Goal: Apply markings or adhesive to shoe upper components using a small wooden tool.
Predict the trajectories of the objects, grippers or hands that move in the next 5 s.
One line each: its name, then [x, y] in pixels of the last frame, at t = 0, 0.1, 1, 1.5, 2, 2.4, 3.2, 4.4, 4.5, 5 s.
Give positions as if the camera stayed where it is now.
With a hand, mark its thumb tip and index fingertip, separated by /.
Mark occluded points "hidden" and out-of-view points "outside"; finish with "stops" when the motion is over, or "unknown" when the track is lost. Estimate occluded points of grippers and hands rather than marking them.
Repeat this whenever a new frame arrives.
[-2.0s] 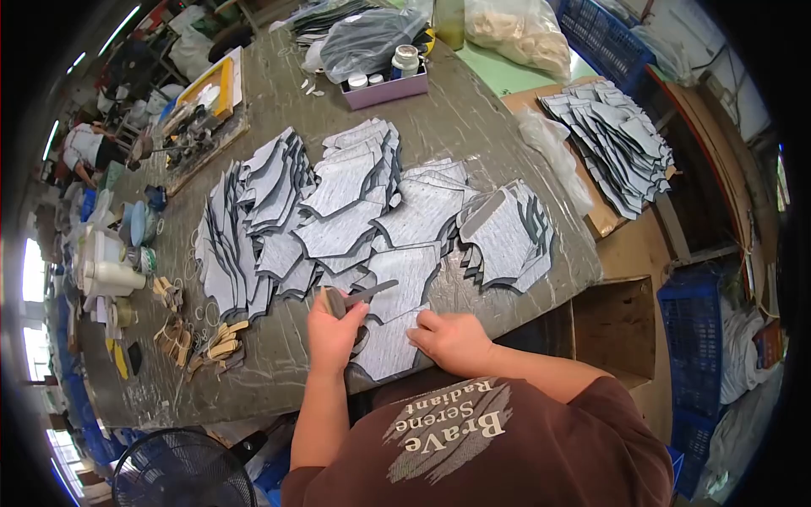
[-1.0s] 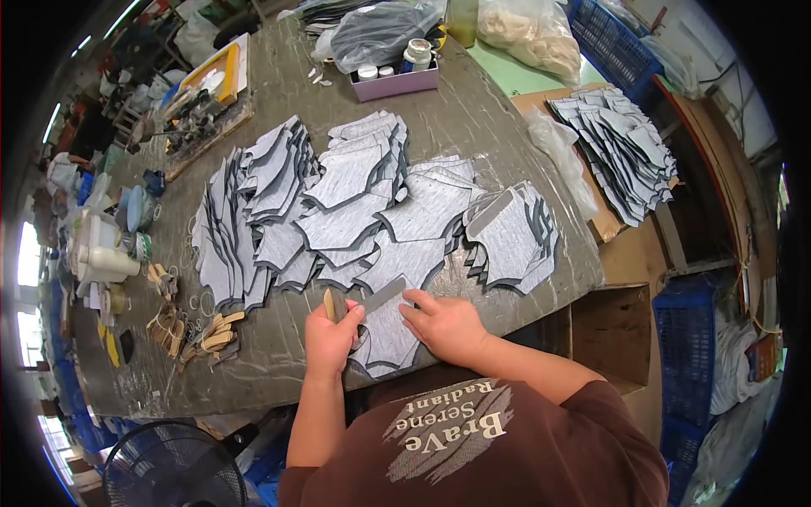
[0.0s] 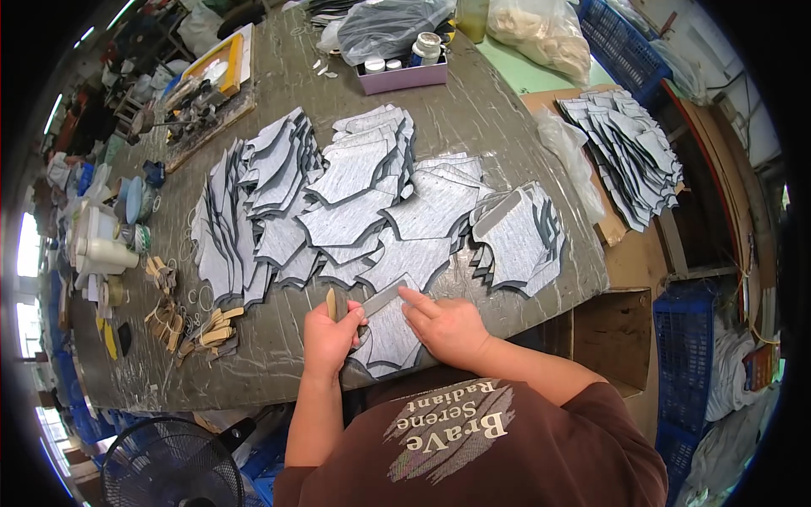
bundle of grey adhesive strips with tan backing: [332, 304] [332, 304] [347, 331] [351, 322] [350, 336] [389, 331] [381, 344] [348, 307] [350, 306] [358, 317]
grey fabric shoe piece: [387, 335] [387, 335] [397, 337] [467, 297] [519, 245] stops
grey adhesive strip: [384, 299] [384, 299] [395, 309] [472, 262] [514, 214] stops
bunch of tan backing papers: hidden hidden hidden hidden hidden [428, 319] [422, 346] hidden hidden hidden
left hand: [359, 311]/[358, 309] [359, 310]/[358, 310] [367, 327]/[358, 322] [378, 331]/[363, 322] [357, 330]/[356, 293] [398, 343]/[393, 304] [400, 344]/[396, 339] [372, 317]/[369, 318] [372, 318]/[370, 319] [366, 319]/[356, 311]
right hand: [415, 324]/[412, 313] [418, 325]/[412, 313] [420, 312]/[419, 290] [499, 264]/[501, 251] [547, 213]/[553, 187] [407, 329]/[408, 326] [414, 329]/[411, 337] [428, 345]/[428, 334] [429, 346]/[429, 334] [428, 343]/[429, 325]

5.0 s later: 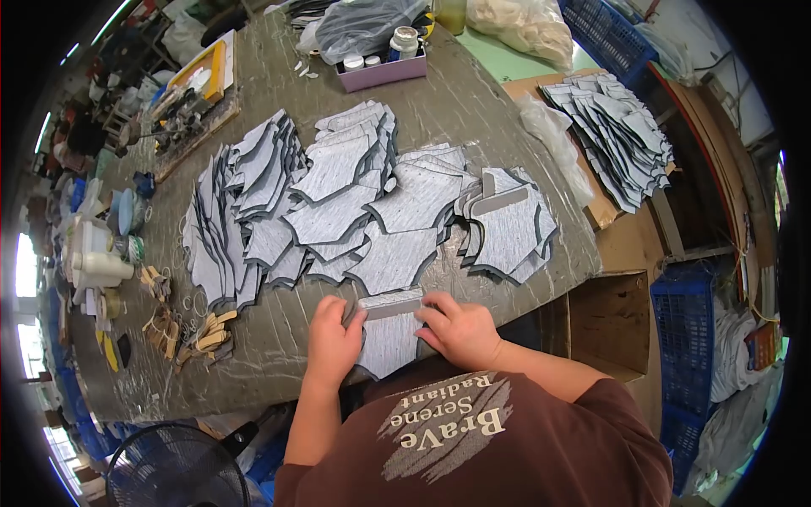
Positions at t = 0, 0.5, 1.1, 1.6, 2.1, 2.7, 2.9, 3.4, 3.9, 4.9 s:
bundle of grey adhesive strips with tan backing: [350, 313] [332, 302] [345, 307] [373, 319] [374, 321] [324, 319] [323, 306] [343, 302] [359, 307] hidden
grey fabric shoe piece: [389, 338] [385, 345] [502, 239] [504, 237] [504, 237] [504, 237] [504, 237] [504, 237] [504, 237] hidden
small stack of grey fabric shoe pieces: [394, 259] [394, 259] [394, 259] [394, 259] [394, 259] [394, 259] [394, 259] [394, 259] [394, 259] [410, 268]
grey adhesive strip: [393, 309] [381, 321] [496, 208] [499, 206] [499, 206] [499, 206] [499, 206] [499, 206] [499, 206] hidden
grey adhesive strip: hidden hidden hidden hidden hidden [384, 309] [378, 303] [391, 301] [391, 299] [511, 179]
bunch of tan backing papers: hidden hidden hidden [403, 316] [404, 318] [434, 315] hidden hidden hidden hidden
left hand: [358, 315]/[347, 307] [356, 310]/[355, 311] [363, 312]/[364, 304] [374, 332]/[370, 293] [381, 338]/[373, 292] [355, 318]/[350, 317] [346, 311]/[344, 312] [363, 309]/[360, 312] [362, 309]/[356, 309] [379, 253]/[378, 247]
right hand: [421, 335]/[420, 317] [412, 325]/[416, 315] [522, 194]/[522, 187] [384, 326]/[384, 323] [386, 331]/[385, 333] [426, 275]/[423, 287] [417, 318]/[420, 310] [429, 332]/[421, 319] [429, 332]/[425, 322] [469, 271]/[469, 252]

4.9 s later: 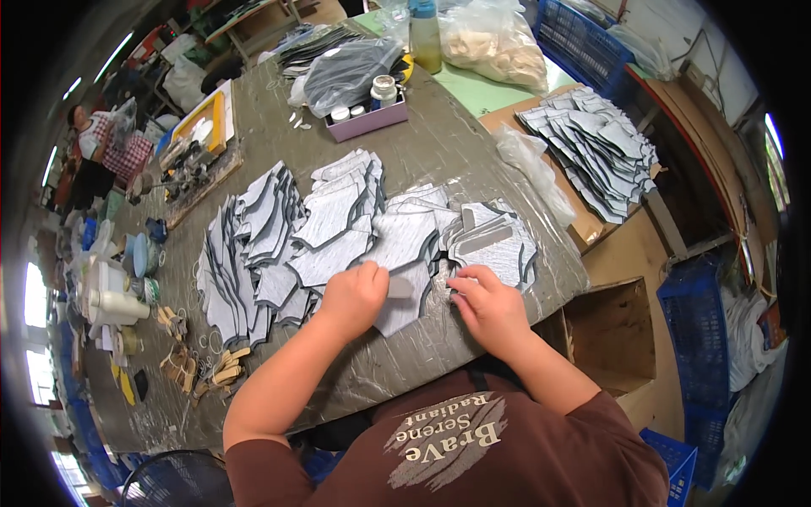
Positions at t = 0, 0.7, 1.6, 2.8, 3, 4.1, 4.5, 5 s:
bundle of grey adhesive strips with tan backing: hidden hidden [389, 337] [390, 344] [392, 344] [333, 317] [361, 298] [364, 297]
grey fabric shoe piece: [403, 240] [404, 285] [412, 306] stops
small stack of grey fabric shoe pieces: [402, 302] [410, 378] stops
fanned stack of grey fabric shoe pieces: [418, 203] [419, 227] [402, 269] stops
grey adhesive strip: hidden hidden hidden hidden hidden [382, 300] [403, 299] [404, 297]
left hand: [375, 290]/[374, 285] [415, 230]/[410, 212] [391, 347]/[396, 327] [394, 353]/[393, 327] [397, 355]/[397, 330] [357, 320]/[355, 321] [377, 306]/[375, 310] [379, 305]/[376, 310]
right hand: [456, 300]/[453, 282] [463, 281]/[468, 268] [402, 343]/[398, 339] [403, 348]/[402, 349] [404, 350]/[404, 353] [446, 303]/[442, 297] [422, 332]/[419, 321] [427, 334]/[420, 320]

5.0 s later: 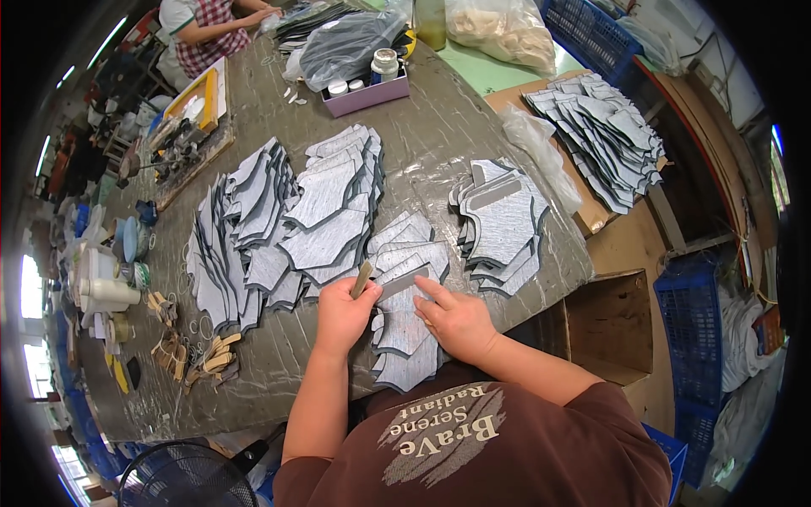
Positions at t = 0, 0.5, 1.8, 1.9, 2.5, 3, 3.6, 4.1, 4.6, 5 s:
bundle of grey adhesive strips with tan backing: [361, 280] [362, 303] [387, 310] [387, 311] [388, 312] [387, 320] [375, 304] [365, 308] [362, 314] [361, 314]
grey fabric shoe piece: [404, 313] [411, 316] [503, 229] stops
grey adhesive strip: [403, 281] [408, 289] [495, 199] stops
bunch of tan backing papers: hidden [452, 291] [427, 304] [427, 306] [430, 309] [431, 306] [434, 315] stops
left hand: [377, 290]/[373, 294] [378, 300]/[374, 300] [388, 323]/[383, 298] [390, 322]/[384, 298] [388, 326]/[402, 310] [391, 331]/[388, 307] [383, 320]/[390, 306] [383, 316]/[381, 310] [389, 322]/[379, 316] [387, 320]/[377, 318]
right hand: [426, 321]/[419, 305] [431, 295]/[437, 276] [403, 317]/[401, 313] [404, 319]/[403, 315] [399, 320]/[399, 323] [403, 320]/[404, 322] [406, 315]/[408, 315] [403, 322]/[399, 322] [402, 328]/[401, 330] [401, 325]/[402, 328]

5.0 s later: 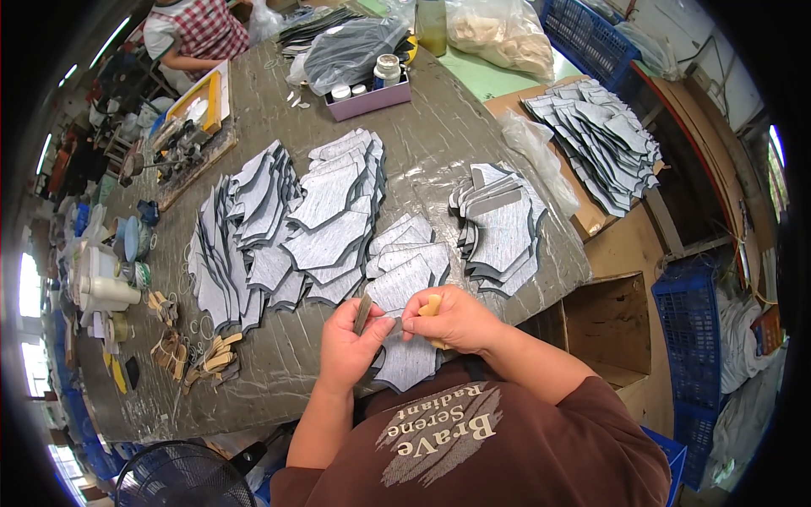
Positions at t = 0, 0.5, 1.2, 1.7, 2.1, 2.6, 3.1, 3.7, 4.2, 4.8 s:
bundle of grey adhesive strips with tan backing: [362, 314] [370, 320] [397, 341] [373, 325] [384, 332] [345, 305] [363, 317] [350, 308] [375, 326] [340, 305]
bunch of tan backing papers: [432, 314] [423, 313] [426, 315] [428, 311] [420, 322] [447, 300] [447, 301] [447, 302] [433, 316] [524, 303]
left hand: [388, 320]/[378, 318] [398, 326]/[395, 320] [396, 334]/[398, 326] [387, 321]/[390, 317] [394, 326]/[395, 318] [374, 314]/[374, 312] [388, 316]/[390, 315] [379, 314]/[382, 307] [397, 320]/[399, 321] [371, 312]/[364, 311]
right hand: [402, 325]/[403, 327] [406, 319]/[410, 316] [407, 323]/[409, 321] [405, 317]/[406, 315] [406, 323]/[411, 318] [424, 304]/[428, 300] [409, 318]/[407, 311] [420, 311]/[422, 310] [411, 317]/[413, 316] [542, 280]/[546, 280]

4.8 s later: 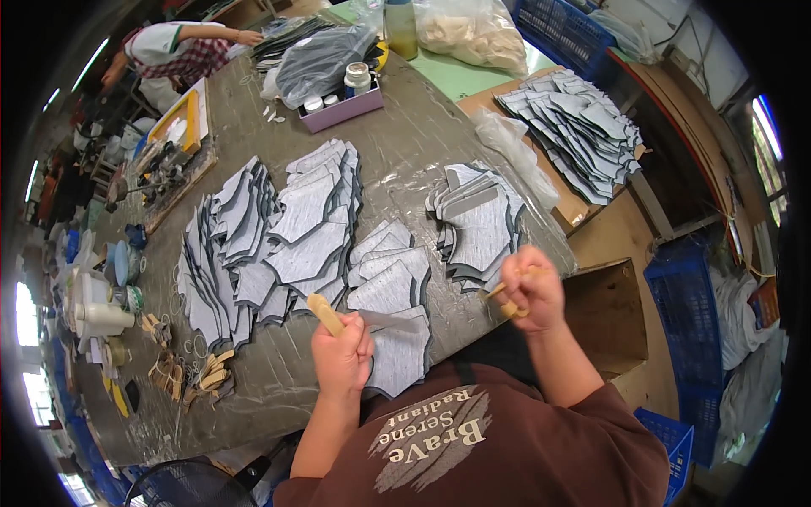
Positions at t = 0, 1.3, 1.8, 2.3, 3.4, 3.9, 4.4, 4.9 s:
bundle of grey adhesive strips with tan backing: [326, 316] [353, 337] [354, 330] [359, 328] [367, 320] [376, 326] [373, 330] [365, 321]
grey fabric shoe piece: [398, 352] [398, 352] [398, 352] [398, 352] [473, 237] stops
grey adhesive strip: [388, 322] [398, 336] [398, 333] [398, 332] [471, 206] stops
left hand: [357, 321]/[350, 320] [368, 346]/[366, 343] [367, 340]/[367, 340] [370, 339]/[364, 339] [369, 331]/[378, 313] [383, 342]/[377, 311] [382, 341]/[381, 314] [373, 334]/[381, 317]
right hand: [525, 277]/[529, 276] [475, 337]/[472, 335] [434, 364]/[424, 354] [429, 360]/[428, 355] [484, 206]/[475, 193] [394, 330]/[395, 326] [392, 330]/[390, 332] [393, 322]/[392, 328]

